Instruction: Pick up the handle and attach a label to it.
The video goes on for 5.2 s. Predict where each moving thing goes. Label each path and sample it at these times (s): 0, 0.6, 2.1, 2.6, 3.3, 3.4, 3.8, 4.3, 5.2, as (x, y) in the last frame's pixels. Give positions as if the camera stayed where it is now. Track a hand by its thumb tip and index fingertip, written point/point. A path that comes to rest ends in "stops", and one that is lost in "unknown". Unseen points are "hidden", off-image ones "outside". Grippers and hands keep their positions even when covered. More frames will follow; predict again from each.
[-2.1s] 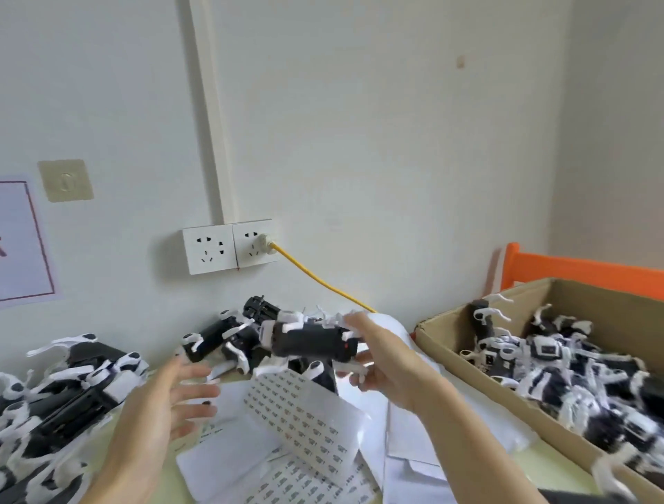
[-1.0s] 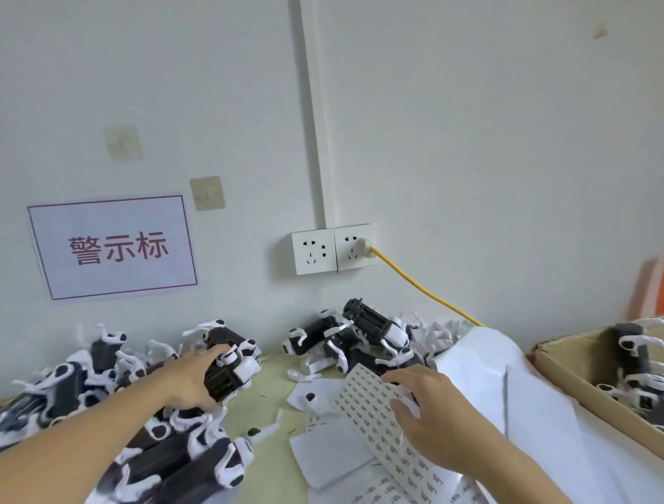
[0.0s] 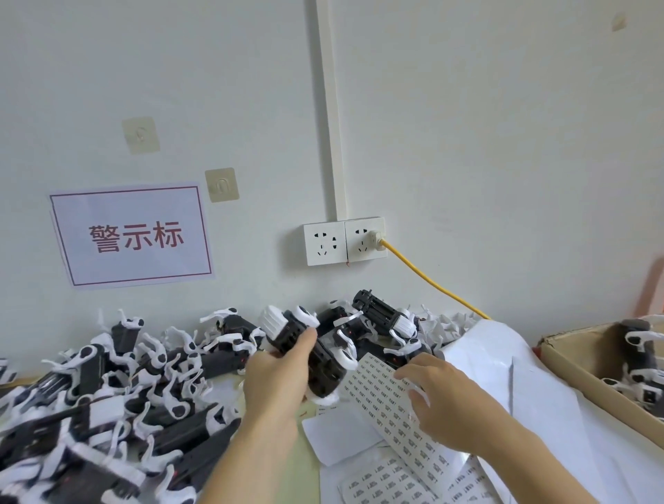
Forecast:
black and white plastic handle: (308, 353) (299, 369) hidden hidden hidden hidden hidden hidden hidden
sheet of printed labels: (403, 419) (402, 420) (346, 376) (349, 377) (357, 388) (357, 388) (356, 396) (356, 392) (389, 386)
left hand: (316, 334)/(310, 351) (306, 347)/(302, 372) (329, 346)/(322, 344) (331, 349)/(340, 350) (340, 350)/(347, 350) (342, 352)/(348, 355) (344, 361)/(340, 372) (346, 359)/(348, 358) (313, 350)/(320, 354)
right hand: (406, 378)/(386, 362) (403, 366)/(387, 362) (343, 353)/(337, 368) (345, 352)/(341, 362) (349, 355)/(354, 379) (351, 358)/(355, 383) (349, 361)/(355, 390) (354, 356)/(352, 378) (398, 368)/(381, 364)

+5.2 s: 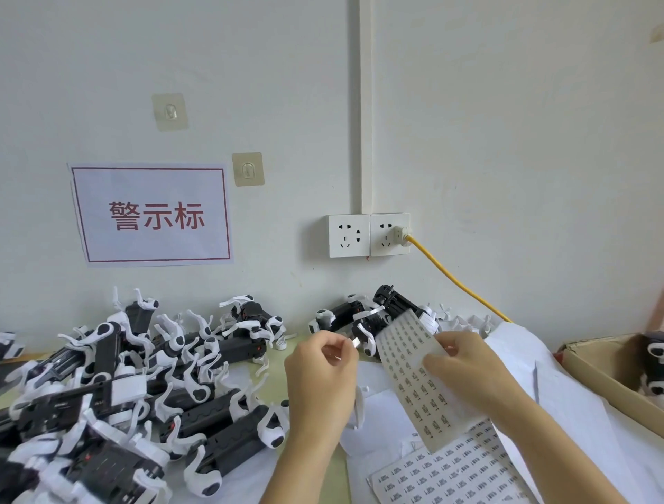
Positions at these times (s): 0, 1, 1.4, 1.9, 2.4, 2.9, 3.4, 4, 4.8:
black and white plastic handle: hidden (341, 399) (330, 386) (348, 383) (373, 356) (339, 340) (355, 350) stops
sheet of printed labels: (425, 379) (446, 452) stops
small label sticker: (355, 342) (341, 333) (376, 354) (386, 343) (397, 332) (408, 320) (372, 354) (367, 359) (364, 356)
left hand: (347, 339)/(355, 344) (336, 334)/(354, 340) (295, 381)/(339, 342) (323, 392)/(355, 344) (384, 376)/(383, 339) (353, 359)/(342, 327) (370, 366)/(368, 315) (372, 374)/(368, 316) (368, 368)/(368, 318)
right hand: (432, 362)/(415, 358) (357, 368)/(321, 351) (375, 357)/(377, 339) (326, 408)/(352, 335) (355, 364)/(383, 308) (405, 317)/(406, 328) (376, 351)/(376, 364) (369, 356)/(371, 370) (369, 353)/(369, 367)

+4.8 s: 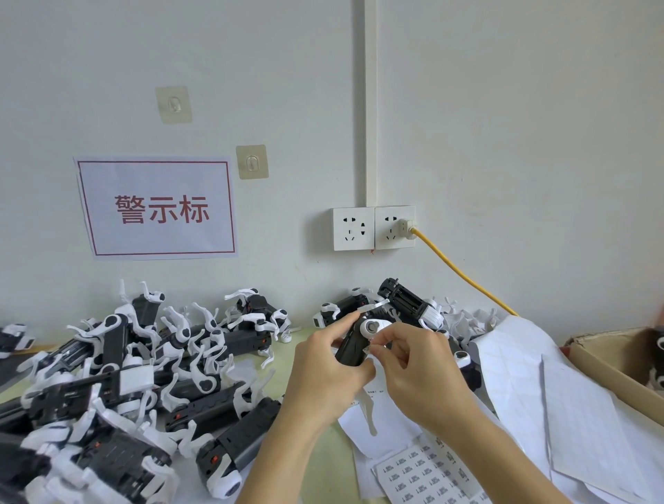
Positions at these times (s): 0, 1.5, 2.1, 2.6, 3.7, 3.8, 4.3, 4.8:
black and white plastic handle: (357, 342) (359, 339) (346, 332) (345, 337) (368, 333) (371, 329) (372, 309) (358, 315)
small label sticker: (368, 348) (370, 343) hidden hidden hidden hidden (388, 311) (372, 325)
left hand: (373, 359)/(373, 309) (377, 348)/(383, 306) (355, 337)/(348, 296) (352, 330)/(348, 300) (379, 344)/(379, 295) (382, 340)/(374, 296) (342, 305)/(345, 323) (320, 298)/(327, 312)
right hand: (374, 345)/(374, 358) (371, 341)/(368, 341) (386, 359)/(345, 331) (400, 346)/(366, 314) (380, 319)/(371, 297) (384, 316)/(377, 301) (406, 306)/(393, 298) (388, 329)/(393, 280)

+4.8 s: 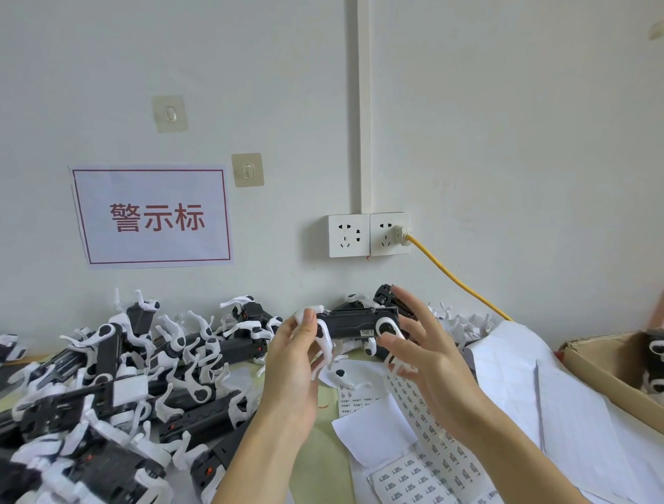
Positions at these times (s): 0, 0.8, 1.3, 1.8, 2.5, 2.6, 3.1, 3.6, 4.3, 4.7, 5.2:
black and white plastic handle: (353, 323) (401, 359) hidden hidden hidden hidden hidden hidden hidden hidden hidden
black and white plastic handle: (240, 350) (240, 350) (240, 350) (246, 344) (261, 320) (268, 305) (343, 293) (351, 341) (348, 372) (342, 374) (315, 389)
sheet of printed labels: (438, 431) (438, 431) (438, 431) (433, 422) (429, 418) (430, 419) (452, 426) (452, 426) (452, 426) (434, 425) (423, 356)
left hand: (315, 307)/(322, 320) (330, 319)/(338, 346) (358, 348)/(363, 355) (284, 361)/(279, 322) (259, 299)/(250, 300) (269, 285)/(256, 291) (322, 257)/(319, 278) (332, 322)/(319, 333) (369, 387)/(343, 365) (331, 390)/(332, 362) (386, 341)/(380, 351)
right hand: (382, 337)/(387, 287) (437, 336)/(421, 349) (554, 315)/(541, 295) (427, 355)/(402, 347) (418, 360)/(398, 342) (418, 360)/(398, 342) (381, 344)/(389, 296) (352, 360)/(350, 337) (392, 351)/(381, 345) (419, 393)/(454, 417) (423, 328)/(414, 330)

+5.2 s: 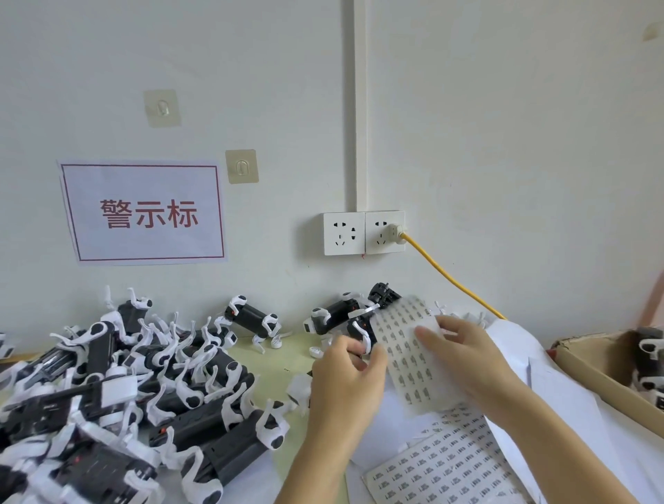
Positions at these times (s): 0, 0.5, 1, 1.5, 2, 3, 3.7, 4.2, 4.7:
sheet of printed labels: (417, 355) (366, 354) (372, 351) (382, 352) (379, 351) (380, 352) (379, 355) (377, 352) (382, 348)
left hand: (380, 340)/(374, 350) (351, 335)/(360, 339) (348, 333)/(339, 338) (366, 348)/(370, 354) (363, 355)/(360, 374) (366, 355)/(363, 366) (366, 353)/(362, 363) (361, 357)/(368, 351) (369, 354)/(375, 353)
right hand: (417, 327)/(408, 329) (369, 359)/(361, 363) (377, 349)/(369, 359) (371, 359)/(366, 376) (371, 366)/(364, 386) (367, 364)/(368, 386) (371, 363)/(366, 384) (371, 357)/(365, 374) (369, 357)/(370, 376)

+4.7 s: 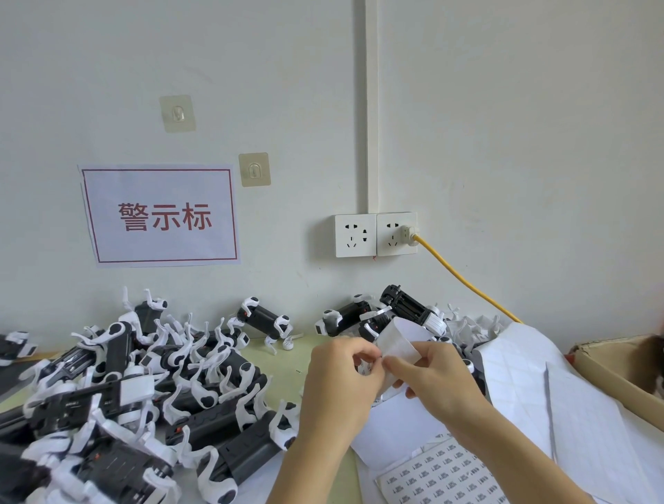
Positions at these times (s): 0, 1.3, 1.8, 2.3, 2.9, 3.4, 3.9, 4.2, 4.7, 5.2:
black and white plastic handle: hidden hidden (358, 371) (358, 371) (358, 371) (354, 372) (349, 341) (364, 346) (371, 351) (371, 350)
sheet of printed labels: (396, 351) (396, 357) (433, 381) (442, 423) stops
small label sticker: hidden (376, 352) (349, 336) (351, 339) (364, 327) (389, 353) (396, 347) (386, 342) (385, 355) (385, 354)
left hand: (382, 357)/(388, 356) (373, 351)/(382, 357) (340, 336)/(350, 335) (346, 336)/(352, 339) (359, 338)/(381, 338) (358, 377)/(341, 352) (358, 344)/(342, 338) (376, 358)/(362, 316) (385, 371)/(386, 314) (384, 366)/(382, 316)
right hand: (383, 359)/(383, 379) (393, 359)/(387, 374) (472, 347)/(489, 375) (372, 368)/(336, 347) (376, 370)/(343, 347) (390, 356)/(388, 361) (390, 351)/(391, 360) (389, 342)/(391, 359) (389, 351)/(393, 364) (390, 350)/(393, 363)

